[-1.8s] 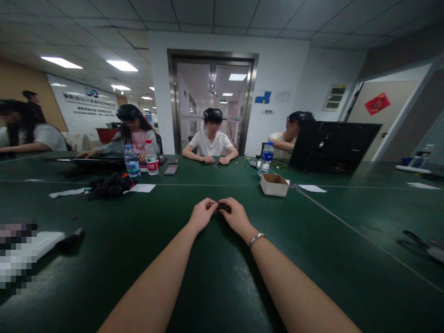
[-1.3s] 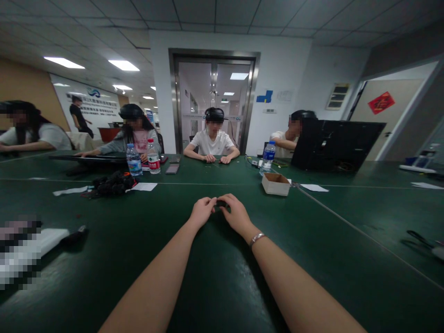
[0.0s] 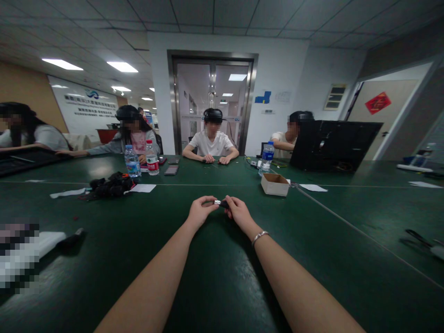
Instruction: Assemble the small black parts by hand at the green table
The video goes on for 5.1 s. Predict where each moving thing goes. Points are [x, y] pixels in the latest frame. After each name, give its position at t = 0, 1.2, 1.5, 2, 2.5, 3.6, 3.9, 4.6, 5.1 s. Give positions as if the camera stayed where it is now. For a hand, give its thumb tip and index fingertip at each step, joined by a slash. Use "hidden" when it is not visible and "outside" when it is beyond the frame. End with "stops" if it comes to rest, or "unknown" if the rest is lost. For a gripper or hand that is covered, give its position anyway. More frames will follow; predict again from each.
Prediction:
left hand: [219, 206]/[216, 199] [219, 204]/[216, 203] [220, 205]/[216, 203] [217, 198]/[214, 209] [215, 197]/[212, 208] [218, 203]/[216, 200] [218, 202]/[216, 201] [216, 198]/[214, 204] [214, 198]/[213, 205]
right hand: [225, 195]/[223, 202] [224, 198]/[223, 202] [224, 198]/[223, 201] [223, 204]/[223, 199] [223, 205]/[223, 199] [224, 198]/[223, 202] [223, 202]/[223, 201] [221, 205]/[223, 199] [219, 206]/[222, 198]

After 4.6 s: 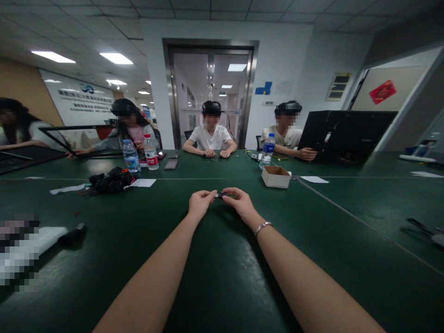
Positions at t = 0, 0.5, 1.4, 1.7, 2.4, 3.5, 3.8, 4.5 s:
left hand: [216, 191]/[215, 197] [215, 191]/[214, 198] [215, 192]/[215, 193] [215, 192]/[214, 191] [216, 191]/[214, 193] [219, 196]/[217, 197] [220, 203]/[217, 195] [220, 194]/[219, 203]

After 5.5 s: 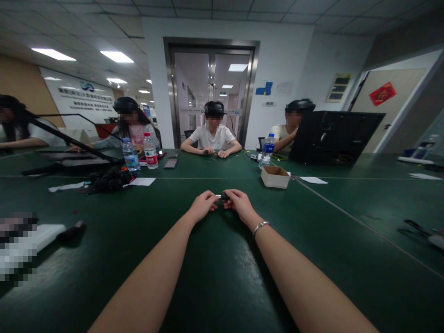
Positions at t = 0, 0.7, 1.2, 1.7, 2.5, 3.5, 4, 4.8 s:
small black part with metal tip: [223, 197] [219, 202] hidden hidden [351, 219] [348, 219] [348, 223] [357, 228]
small black part with metal tip: [71, 233] [71, 233] hidden hidden hidden [220, 203] [220, 205] [224, 202]
left hand: [218, 196]/[217, 200] [215, 196]/[216, 205] [119, 211]/[119, 196] [93, 226]/[96, 220] [195, 204]/[196, 199] [219, 207]/[223, 206] [221, 208]/[224, 206] [213, 190]/[218, 188]
right hand: [224, 191]/[223, 193] [216, 207]/[215, 201] [294, 203]/[295, 210] [343, 212]/[343, 219] [340, 216]/[343, 216] [338, 217]/[344, 221] [333, 216]/[342, 212] [208, 204]/[207, 200]

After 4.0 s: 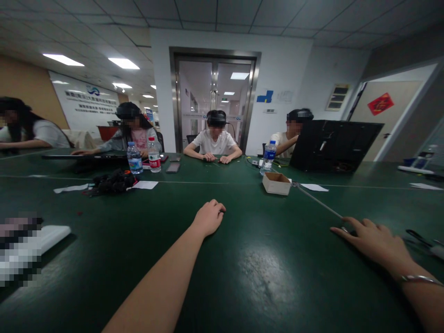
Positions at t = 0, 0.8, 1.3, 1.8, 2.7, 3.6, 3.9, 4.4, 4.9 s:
small black part with metal tip: [349, 230] [358, 235] stops
small black part with metal tip: [223, 210] [227, 207] [230, 205] stops
left hand: [223, 213]/[226, 211] [216, 195]/[220, 193] [213, 198]/[216, 195] [220, 201]/[219, 199] [219, 197]/[218, 203] [213, 193]/[213, 208] [217, 195]/[216, 207] [222, 204]/[219, 198] [223, 202]/[220, 196]
right hand: [334, 223]/[343, 219] [211, 208]/[210, 205] [224, 208]/[224, 203] [226, 209]/[223, 202] [227, 207]/[223, 199] [226, 206]/[221, 199] [226, 206]/[222, 199] [228, 200]/[226, 198] [229, 200]/[227, 198]

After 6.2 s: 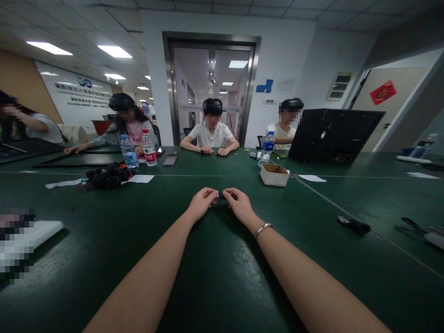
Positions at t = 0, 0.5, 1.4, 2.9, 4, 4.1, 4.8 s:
small black part with metal tip: [221, 194] [222, 195] [224, 196] [223, 197] [222, 198] [223, 197] [146, 208]
left hand: [218, 193]/[218, 194] [221, 198]/[218, 193] [221, 195]/[219, 202] [219, 196]/[218, 200] [217, 192]/[216, 200] [219, 194]/[216, 198] [205, 188]/[205, 189]
right hand: [224, 193]/[222, 193] [224, 193]/[223, 194] [225, 190]/[223, 196] [225, 192]/[221, 194] [225, 192]/[222, 194] [225, 192]/[222, 193] [211, 208]/[216, 191]

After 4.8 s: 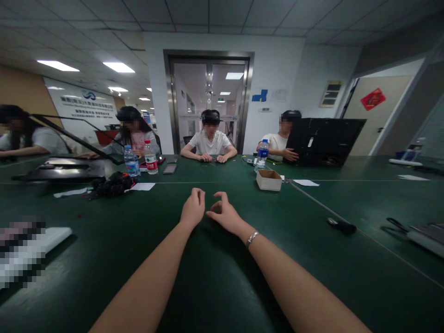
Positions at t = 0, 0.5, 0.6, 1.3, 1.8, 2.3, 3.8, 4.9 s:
small black part with metal tip: [342, 227] [325, 215] [323, 216] [222, 207] [215, 208] [217, 207] [219, 202] [214, 204]
small black part with metal tip: [149, 212] [95, 221] [93, 221] [90, 225] [92, 223] hidden [77, 233] [77, 233]
left hand: [203, 192]/[203, 193] [99, 220]/[101, 222] [97, 221]/[93, 231] [97, 222]/[92, 223] [91, 222]/[91, 225] [95, 221]/[105, 213] [212, 202]/[213, 201] [213, 200]/[212, 205]
right hand: [208, 211]/[213, 195] [315, 214]/[321, 213] [315, 215]/[318, 215] [222, 207]/[219, 205] [214, 210]/[210, 204] [214, 212]/[210, 203] [215, 204]/[214, 190] [215, 200]/[216, 198]

